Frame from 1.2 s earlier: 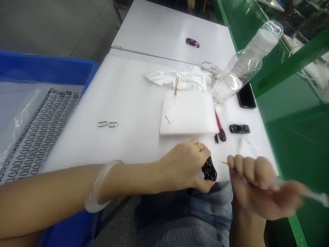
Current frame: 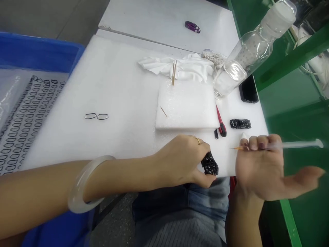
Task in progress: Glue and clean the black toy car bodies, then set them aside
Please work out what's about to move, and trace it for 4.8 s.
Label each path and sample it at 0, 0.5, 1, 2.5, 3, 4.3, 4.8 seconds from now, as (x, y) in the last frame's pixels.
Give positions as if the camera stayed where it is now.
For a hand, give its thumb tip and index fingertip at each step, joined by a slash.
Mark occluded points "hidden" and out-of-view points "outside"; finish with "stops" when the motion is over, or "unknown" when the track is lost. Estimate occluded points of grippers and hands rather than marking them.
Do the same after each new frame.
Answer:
glue syringe: (280, 145) (238, 182) (267, 171) (265, 196) (271, 193) (264, 202) (253, 99)
left hand: (212, 179)/(199, 161) (214, 179)/(201, 160) (214, 176)/(199, 162) (214, 179)/(200, 160) (220, 180)/(200, 159) (218, 180)/(200, 161) (211, 181)/(201, 160)
right hand: (314, 164)/(264, 143) (222, 162)/(235, 180) (265, 176)/(243, 181) (294, 217)/(262, 218) (322, 225)/(271, 207) (263, 195)/(254, 212) (321, 75)/(228, 104)

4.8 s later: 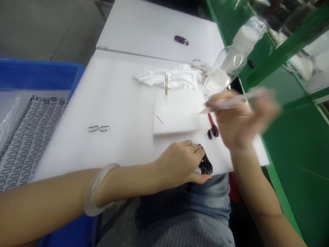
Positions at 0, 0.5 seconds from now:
glue syringe: (234, 102) (204, 111)
left hand: (208, 179)/(197, 159) (201, 182)/(214, 155)
right hand: (268, 84)/(212, 107) (239, 134)/(239, 140)

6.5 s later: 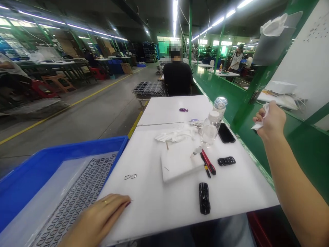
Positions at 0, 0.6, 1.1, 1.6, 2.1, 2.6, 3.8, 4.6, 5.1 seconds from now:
black toy car body: (204, 198) (204, 198) (204, 198) (204, 198) (204, 198) (204, 198) (203, 195) (207, 191) (302, 204)
small white wiping cloth: (261, 118) (235, 128) (237, 142) (241, 162) (190, 193) (219, 193) (221, 206) (236, 174) (238, 174)
left hand: (130, 202)/(134, 201) (141, 195)/(144, 188) (144, 193)/(146, 191) (174, 192)/(176, 190) (188, 194)/(188, 191) (200, 203)/(198, 197) (197, 208)/(205, 184) (216, 212)/(206, 188) unknown
right hand: (271, 102)/(271, 109) (228, 127)/(236, 130) (217, 133)/(226, 130) (232, 158)/(236, 157) (194, 197)/(183, 194) (220, 195)/(217, 194) (216, 203)/(214, 202) (229, 181)/(231, 173) (294, 201)/(305, 193)

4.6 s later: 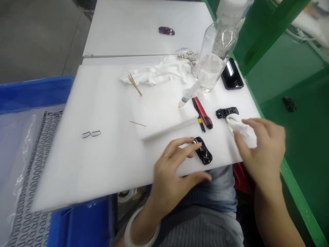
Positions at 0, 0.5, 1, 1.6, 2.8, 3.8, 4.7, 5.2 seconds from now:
black toy car body: (203, 150) (295, 153) (304, 161) outside hidden hidden hidden hidden
black toy car body: (289, 104) (289, 104) (304, 111) (171, 169) (177, 168) (175, 166) (178, 165) (184, 162)
glue syringe: (190, 93) (190, 93) (190, 93) (190, 93) (210, 148) (225, 149) (223, 181) (242, 164)
right hand: (231, 136)/(235, 128) (288, 151)/(302, 144) (291, 108)/(302, 104) (189, 162)/(167, 158) (188, 143)/(199, 158) (263, 138)/(224, 163) (216, 179)/(221, 198) (235, 159)/(225, 172)

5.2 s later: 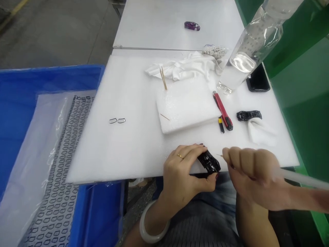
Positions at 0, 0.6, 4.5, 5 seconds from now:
black toy car body: (209, 161) (209, 162) (203, 155) (203, 155)
glue syringe: (278, 173) (277, 179) (219, 107) (219, 107)
left hand: (210, 170)/(207, 150) (213, 169)/(206, 150) (122, 144)/(133, 145) (124, 143)/(132, 147)
right hand: (276, 167)/(251, 178) (286, 184)/(261, 189) unknown

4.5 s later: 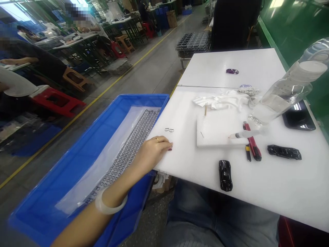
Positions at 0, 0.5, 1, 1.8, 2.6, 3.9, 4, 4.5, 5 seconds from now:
small white wiping cloth: hidden hidden (328, 194) (285, 179) (290, 181) (243, 177) (265, 181) (240, 182) (241, 184)
left hand: (168, 146)/(173, 149) (169, 146)/(171, 150) (167, 145)/(169, 151) (184, 149)/(184, 149) (206, 155)/(210, 158) (218, 169)/(218, 167) (219, 172)/(220, 170) (223, 179)/(227, 177) (224, 179)/(227, 174)

